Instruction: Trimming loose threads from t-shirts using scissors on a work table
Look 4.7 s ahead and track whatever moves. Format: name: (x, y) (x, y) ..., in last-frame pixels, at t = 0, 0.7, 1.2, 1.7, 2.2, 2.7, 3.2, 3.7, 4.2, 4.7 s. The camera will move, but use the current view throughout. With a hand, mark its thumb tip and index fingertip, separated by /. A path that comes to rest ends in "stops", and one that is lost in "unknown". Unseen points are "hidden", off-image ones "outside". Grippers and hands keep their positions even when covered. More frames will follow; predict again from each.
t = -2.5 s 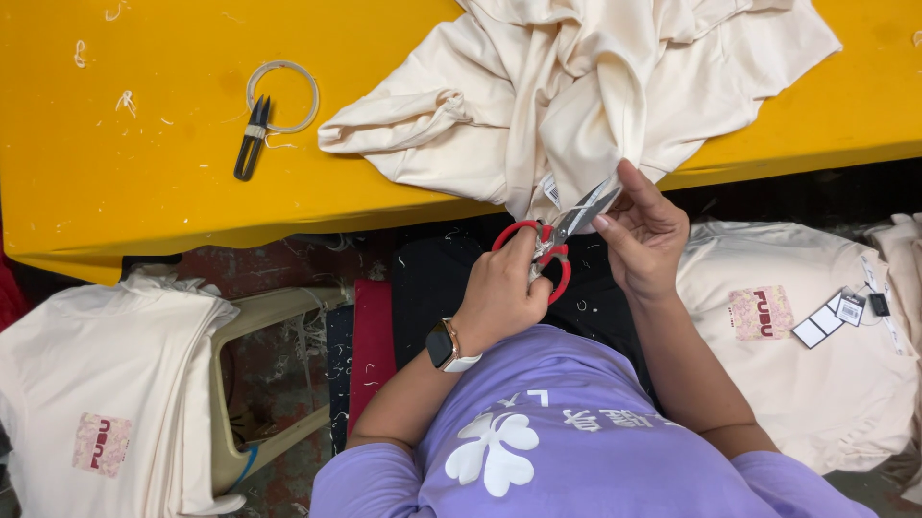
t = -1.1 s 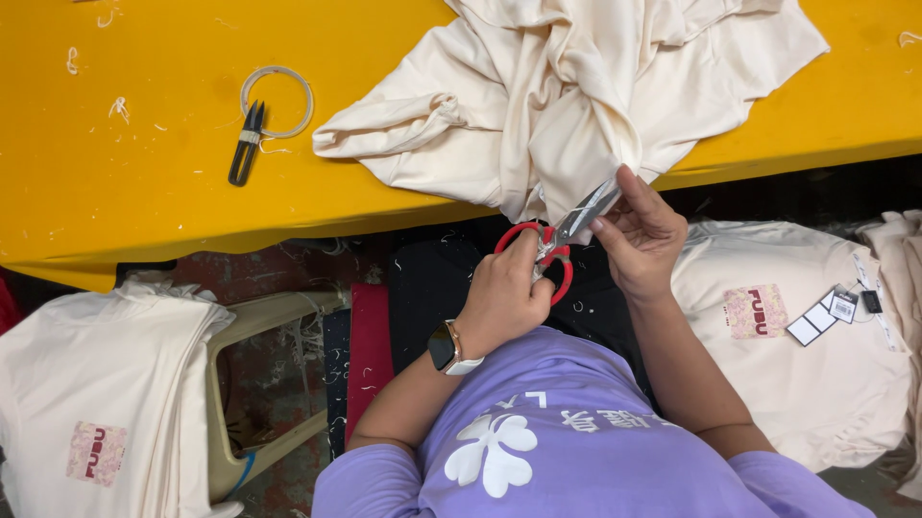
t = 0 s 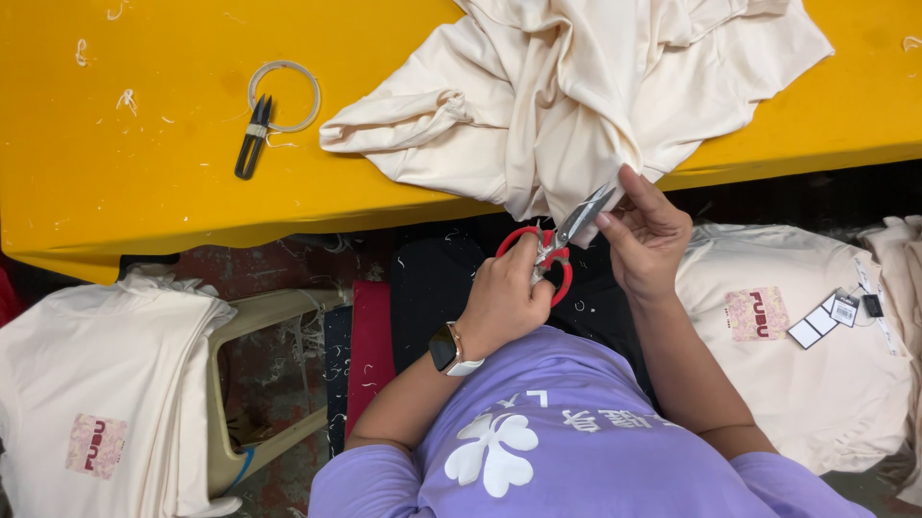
red-handled scissors: (555, 243) (556, 243) (532, 222) (544, 238) (523, 254) (485, 243) (489, 256) (513, 260) (542, 239) (554, 234)
left hand: (536, 283)/(540, 256) (538, 283)/(541, 256) (547, 256)/(540, 224) (556, 269)/(552, 241) (547, 279)/(534, 255) (513, 271)/(503, 252) (512, 280)/(502, 265) (519, 285)/(516, 261) (530, 269)/(531, 240) (537, 266)/(541, 238)
right hand: (596, 218)/(631, 170) (597, 216)/(633, 167) (590, 222)/(627, 159) (687, 168)/(721, 102) (624, 84)/(621, 70) (703, 110)/(738, 48) (634, 132)/(674, 58) (595, 186)/(626, 144) (600, 207)/(637, 154) (600, 211)/(642, 162)

